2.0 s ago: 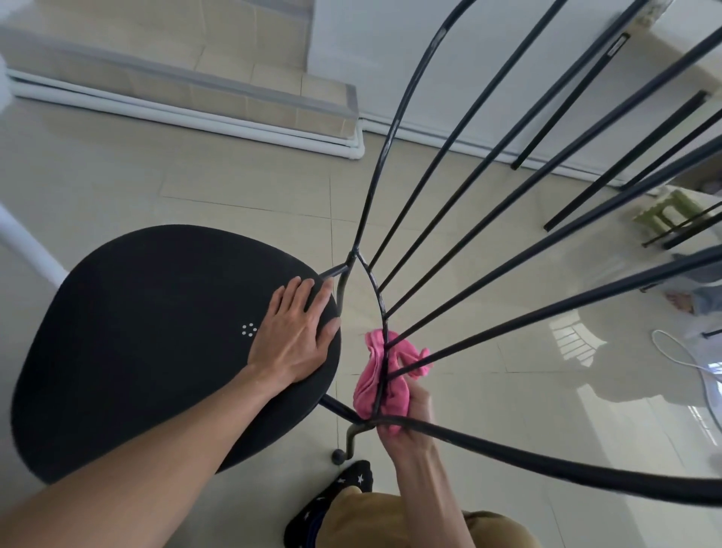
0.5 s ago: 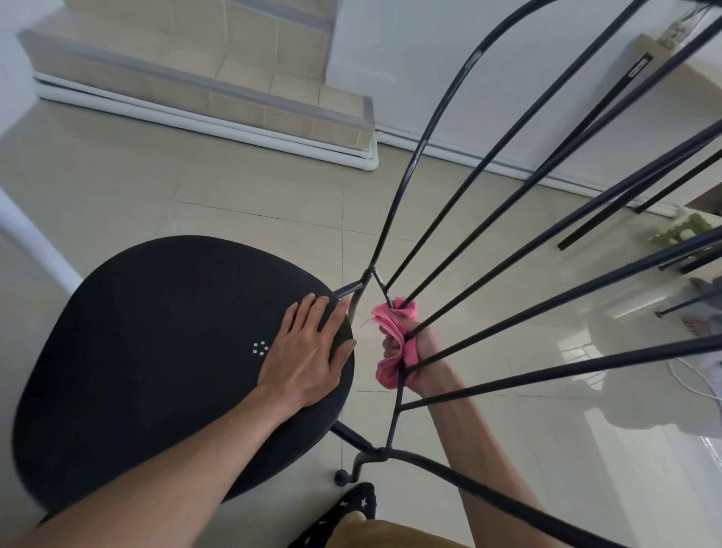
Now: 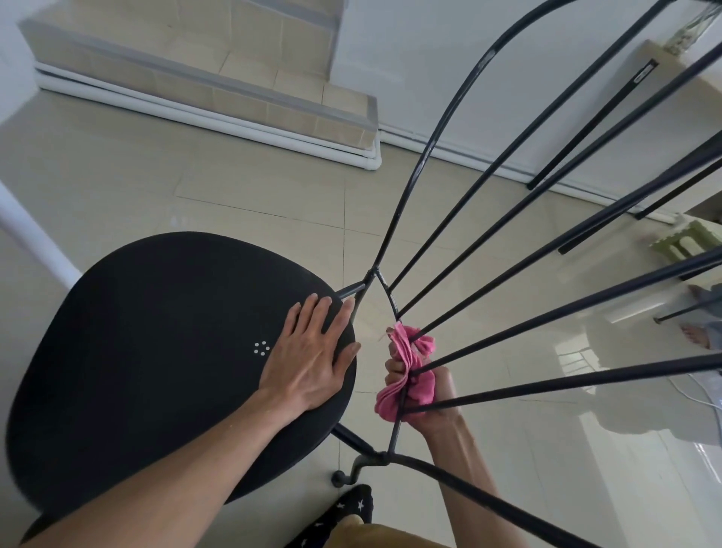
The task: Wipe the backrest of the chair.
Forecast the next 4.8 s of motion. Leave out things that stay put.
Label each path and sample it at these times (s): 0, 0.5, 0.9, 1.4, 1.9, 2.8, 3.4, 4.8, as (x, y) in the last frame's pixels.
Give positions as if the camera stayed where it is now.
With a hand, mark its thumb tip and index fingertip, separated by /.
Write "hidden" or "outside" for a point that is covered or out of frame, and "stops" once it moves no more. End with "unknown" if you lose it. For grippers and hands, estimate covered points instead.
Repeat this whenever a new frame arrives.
pink cloth: (399, 341) (400, 339) (396, 333) (399, 338) (391, 309) (397, 317) (389, 289) (387, 289)

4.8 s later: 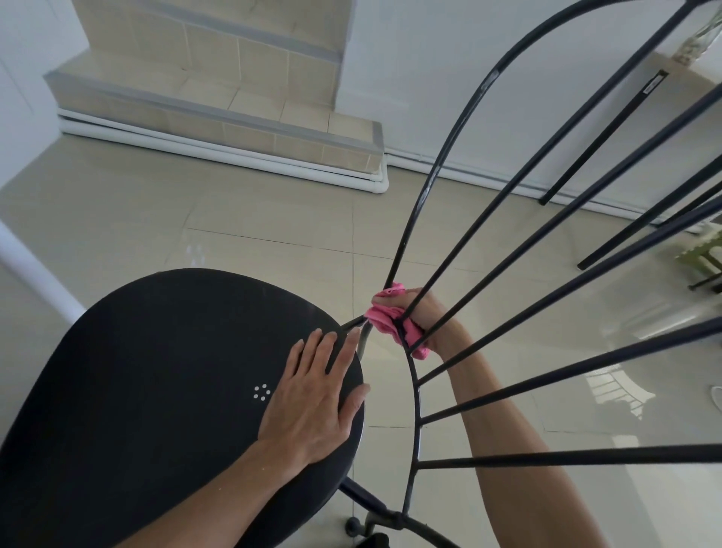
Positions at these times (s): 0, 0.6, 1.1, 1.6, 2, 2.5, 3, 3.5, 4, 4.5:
pink cloth: (396, 322) (413, 383) (418, 466) (411, 460) outside hidden hidden outside outside (406, 523)
left hand: (363, 382)/(351, 328) (360, 377)/(346, 326) (359, 379)/(348, 328) (363, 383)/(353, 331) (398, 416)/(398, 385) (626, 455)/(627, 439) (641, 442)/(627, 450) (621, 432)/(614, 408) (618, 436)/(619, 415) (629, 435)/(625, 426)
right hand: (375, 299)/(377, 303) (403, 345)/(397, 356) (418, 425)/(400, 444) (435, 438)/(421, 450) (579, 532)/(526, 508) unknown

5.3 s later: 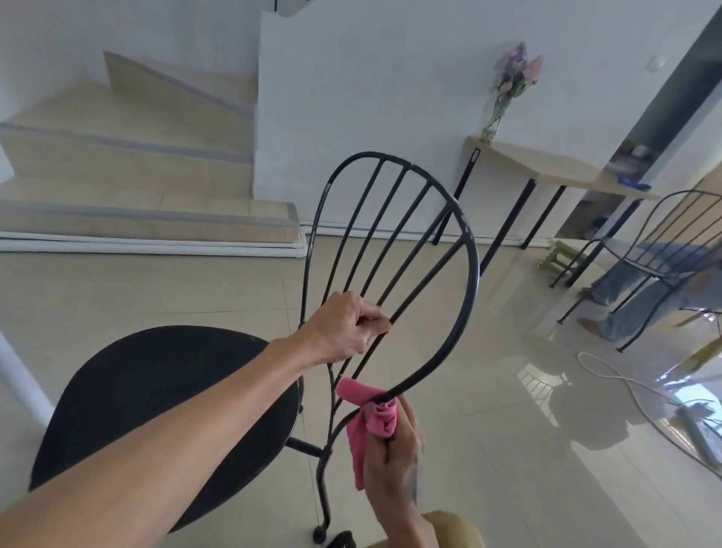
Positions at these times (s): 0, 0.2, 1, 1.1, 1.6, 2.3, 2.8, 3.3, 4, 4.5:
pink cloth: (368, 420) (418, 387) (442, 217) (450, 241) (452, 245) (449, 245) (379, 410) (330, 436) (379, 424) (355, 515)
left hand: (387, 324)/(392, 322) (385, 325)/(391, 326) (388, 322)/(393, 322) (386, 323)/(394, 323) (389, 325)/(392, 325) (385, 322)/(391, 319) (386, 325)/(390, 323) (383, 323)/(389, 321) (377, 325)/(378, 321) (341, 511)/(356, 418)
right hand: (373, 403)/(357, 395) (433, 357)/(402, 366) (435, 179)/(432, 205) (443, 198)/(441, 232) (441, 194)/(441, 229) (448, 198)/(448, 230) (386, 387)/(364, 389) (327, 435)/(317, 419) (381, 417)/(377, 416) (370, 493)/(361, 464)

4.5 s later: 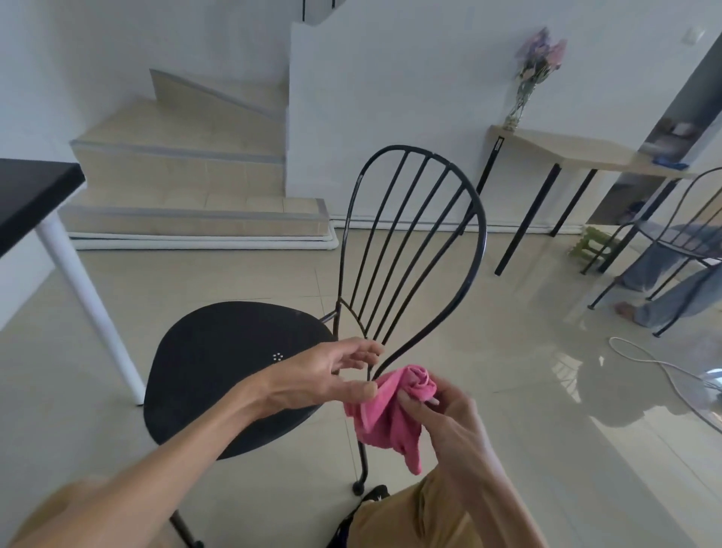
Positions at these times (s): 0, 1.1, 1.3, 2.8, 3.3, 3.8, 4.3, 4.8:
pink cloth: (391, 412) (390, 230) (437, 241) (460, 325) (478, 300) (399, 371) (372, 332) (449, 213)
left hand: (383, 392)/(390, 350) (391, 196)/(394, 198) (453, 221)/(476, 208) (456, 305)/(467, 301) (486, 261)/(499, 272) (395, 361)/(402, 353) (374, 313)/(371, 325) (459, 179)/(469, 211)
right hand: (402, 396)/(395, 380) (483, 195)/(485, 198) (478, 201)/(480, 222) (475, 207)/(484, 218) (473, 208)/(486, 218) (477, 209)/(488, 220) (472, 191)/(480, 202) (473, 181)/(464, 187)

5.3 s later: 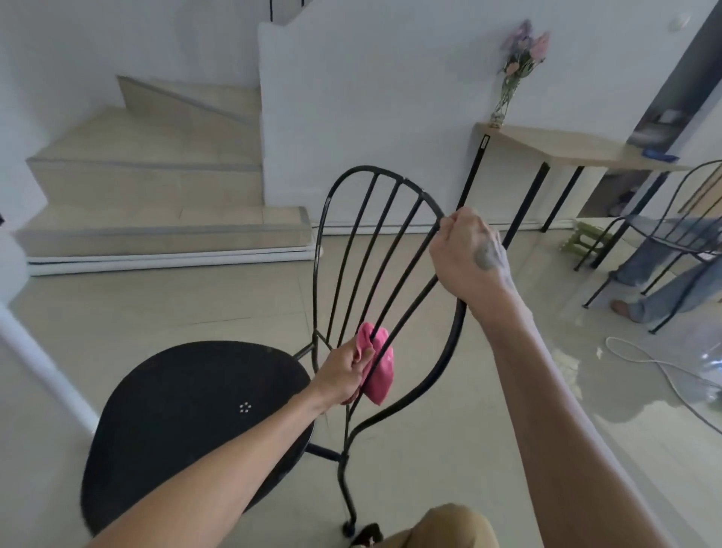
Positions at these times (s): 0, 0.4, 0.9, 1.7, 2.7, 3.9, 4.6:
pink cloth: (376, 362) (359, 384) (352, 216) (388, 172) (361, 180) (321, 324) (314, 337)
left hand: (376, 345)/(382, 343) (363, 384)/(365, 396) (343, 180)/(348, 190) (387, 160)/(395, 175) (355, 169)/(356, 169) (323, 319)/(319, 327) (318, 322)/(319, 334)
right hand: (447, 217)/(444, 228) (444, 219)/(431, 236) (439, 217)/(425, 236) (436, 203)/(430, 229) (404, 188)/(404, 203) stops

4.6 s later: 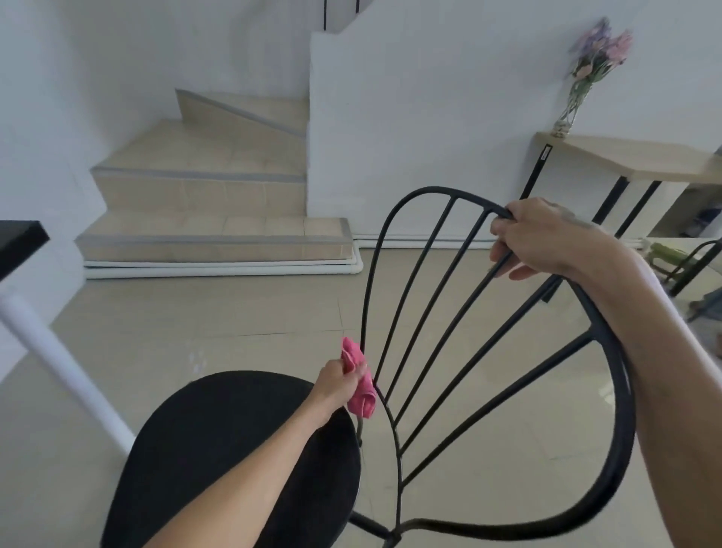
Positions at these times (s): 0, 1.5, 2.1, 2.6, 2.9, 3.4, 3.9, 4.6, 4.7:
pink cloth: (359, 380) (437, 222) (379, 366) (370, 375) (342, 383) (369, 480) outside outside (331, 464)
left hand: (364, 362)/(365, 376) (453, 182)/(455, 231) (390, 355)/(391, 367) (371, 376)/(376, 383) (336, 395)/(344, 402) (363, 485)/(375, 477) outside outside (328, 456)/(330, 463)
right hand: (496, 221)/(489, 240) (498, 223)/(486, 247) (496, 220)/(485, 232) (499, 231)/(486, 242) (496, 231)/(487, 241) (491, 228)/(484, 233) (493, 230)/(484, 236) (500, 251)/(511, 251) (508, 257)/(512, 242)

